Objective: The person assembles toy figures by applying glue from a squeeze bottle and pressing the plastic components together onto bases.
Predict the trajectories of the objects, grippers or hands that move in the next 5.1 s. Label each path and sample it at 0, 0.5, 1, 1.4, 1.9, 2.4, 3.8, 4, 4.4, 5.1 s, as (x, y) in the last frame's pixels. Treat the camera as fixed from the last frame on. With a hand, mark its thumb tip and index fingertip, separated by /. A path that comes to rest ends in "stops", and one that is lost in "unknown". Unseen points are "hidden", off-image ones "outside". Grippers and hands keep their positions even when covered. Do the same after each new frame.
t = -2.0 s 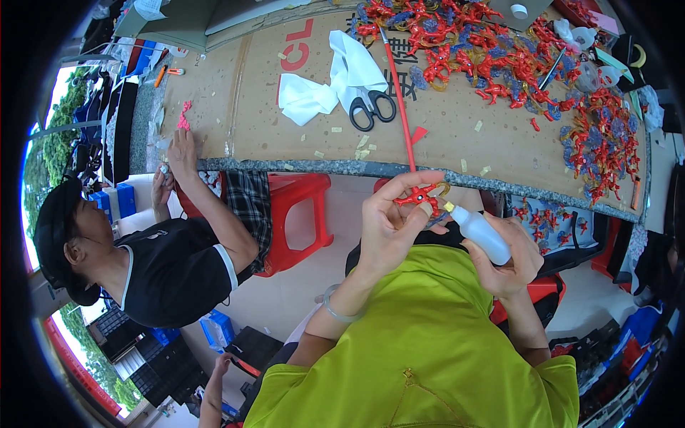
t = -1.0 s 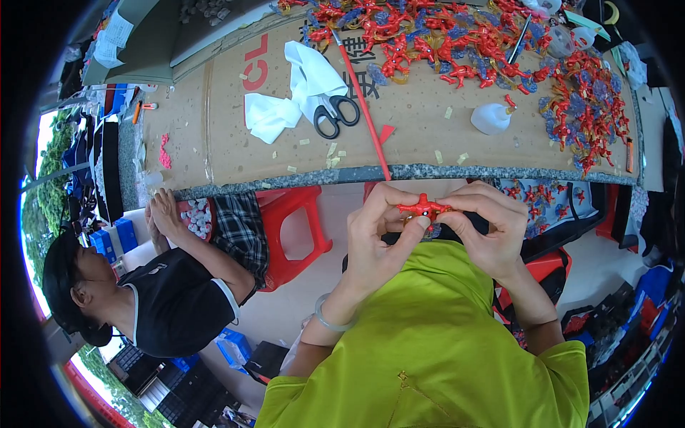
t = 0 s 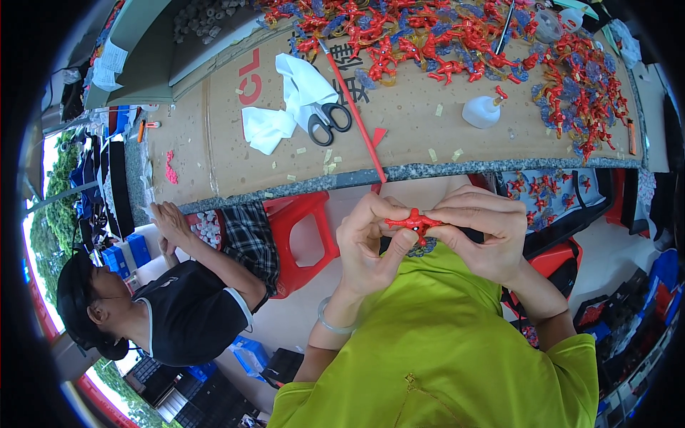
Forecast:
red toy figure on blue base: (416, 226) (409, 219) (408, 214) (407, 211) (408, 214) (408, 214) (410, 214) (412, 213) (412, 211) (414, 198)
left hand: (417, 233)/(405, 215) (407, 225)/(395, 208) (406, 218)/(393, 203) (406, 214)/(392, 202) (407, 218)/(394, 206) (407, 219)/(396, 204) (404, 211)/(400, 209) (402, 208)/(395, 213) (404, 207)/(398, 205) (402, 195)/(404, 175)
right hand: (429, 233)/(433, 215) (425, 220)/(425, 207) (424, 216)/(424, 201) (424, 214)/(423, 199) (425, 216)/(425, 203) (426, 218)/(425, 203) (429, 224)/(424, 205) (429, 225)/(424, 210) (429, 222)/(425, 204) (439, 190)/(427, 172)

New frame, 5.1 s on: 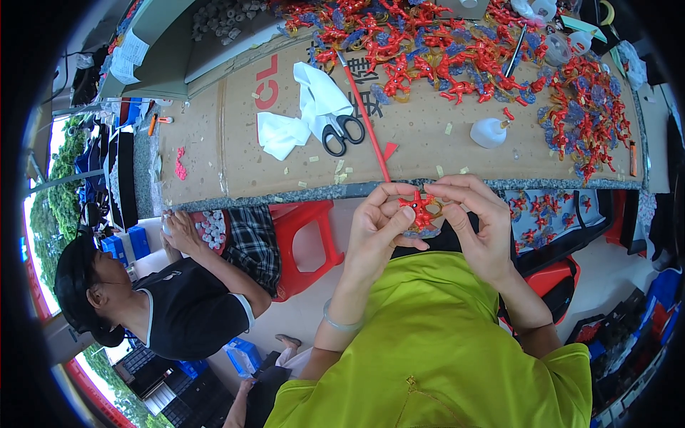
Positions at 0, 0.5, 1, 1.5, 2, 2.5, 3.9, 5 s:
red toy figure on blue base: (421, 212) (413, 217) (400, 225) (476, 237) (533, 224) hidden hidden hidden
left hand: (410, 208)/(412, 189) (396, 205)/(420, 187) (383, 215)/(417, 197) (422, 216)/(438, 218) (314, 78)/(322, 77) outside (392, 215)/(393, 203) (399, 225)/(394, 212)
right hand: (445, 206)/(435, 188) (449, 202)/(436, 187) (434, 208)/(420, 192) (495, 235)/(495, 228) (528, 225)/(530, 226) (443, 241)/(440, 235) (407, 212)/(405, 196) (402, 210)/(398, 197)

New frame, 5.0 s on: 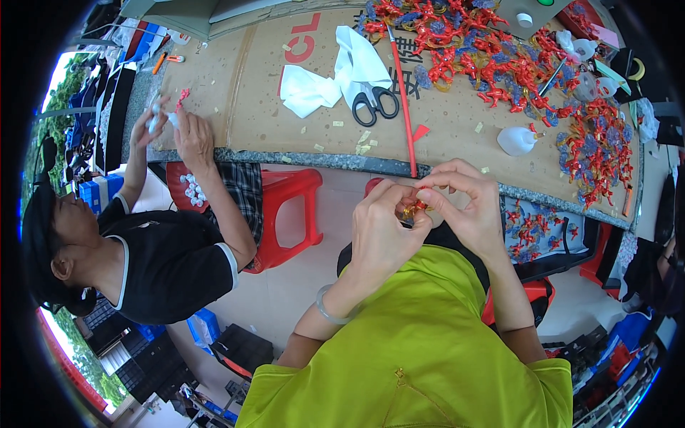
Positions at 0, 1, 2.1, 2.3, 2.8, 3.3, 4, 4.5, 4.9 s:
white glue squeeze bottle: (516, 140) (516, 140) (519, 148) (500, 194) (476, 218) stops
red toy figure on blue base: (414, 207) (424, 201) (417, 203) (411, 201) (403, 204) stops
left hand: (415, 210)/(413, 195) (434, 210)/(422, 179) (430, 204)/(427, 183) (425, 203)/(421, 180) (420, 207)/(414, 183) stops
right hand: (426, 194)/(424, 180) (447, 192)/(441, 181) (504, 151)/(524, 130) (485, 201)/(503, 172) (461, 228)/(481, 201) (459, 229)/(478, 203) (467, 226)/(476, 203) unknown

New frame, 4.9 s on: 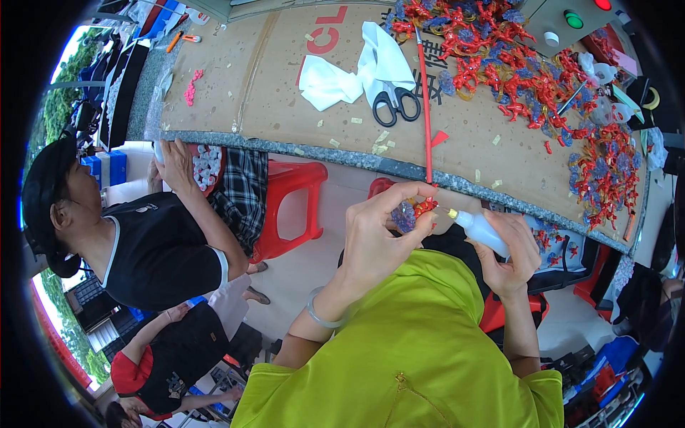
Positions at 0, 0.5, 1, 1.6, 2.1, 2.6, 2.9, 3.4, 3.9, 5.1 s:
white glue squeeze bottle: (482, 232) (531, 164) (525, 155) stops
red toy figure on blue base: (415, 211) (414, 190) (361, 204) (316, 292) (350, 285) (371, 251) (382, 247) (386, 245) (390, 246) (389, 252)
left hand: (431, 216)/(428, 193) (427, 198)/(403, 164) (378, 212)/(343, 185) (330, 306)/(297, 289) (352, 291)/(332, 270) (368, 258)/(362, 230) (385, 255)/(374, 228) (390, 250)/(386, 226) (394, 253)/(392, 229) (391, 260)/(391, 234)
right hand: (478, 235)/(490, 214) (525, 165)/(536, 152) (534, 230)/(554, 209) (316, 288)/(315, 275) (367, 280)/(361, 274) (392, 252)/(387, 248) (408, 247)/(408, 240) (411, 249)/(410, 245) (416, 254)/(414, 250) (414, 263)/(412, 257)

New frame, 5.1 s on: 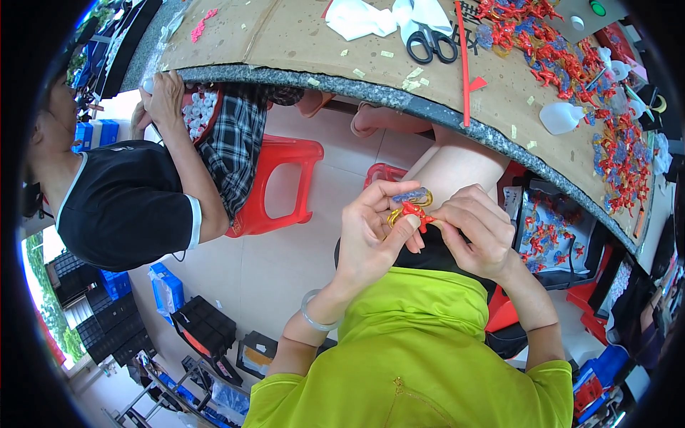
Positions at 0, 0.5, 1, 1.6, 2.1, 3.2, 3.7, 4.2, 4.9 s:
red toy figure on blue base: (412, 208) (427, 194) (354, 219) (371, 206) (388, 204) (376, 234) stops
left hand: (414, 218)/(415, 186) (423, 211)/(421, 187) (353, 257)/(344, 232) (367, 236)/(355, 214) (388, 246)/(373, 221) (390, 233)/(379, 203) (396, 234)/(385, 205) (399, 234)/(387, 204) (391, 233)/(380, 203)
right hand: (442, 224)/(444, 212) (454, 209)/(448, 205) (396, 216)/(394, 204) (412, 214)/(407, 199) (433, 204)/(427, 189) (395, 254)/(389, 248) (401, 253)/(397, 246) (401, 255)/(397, 249) (401, 253)/(396, 240)

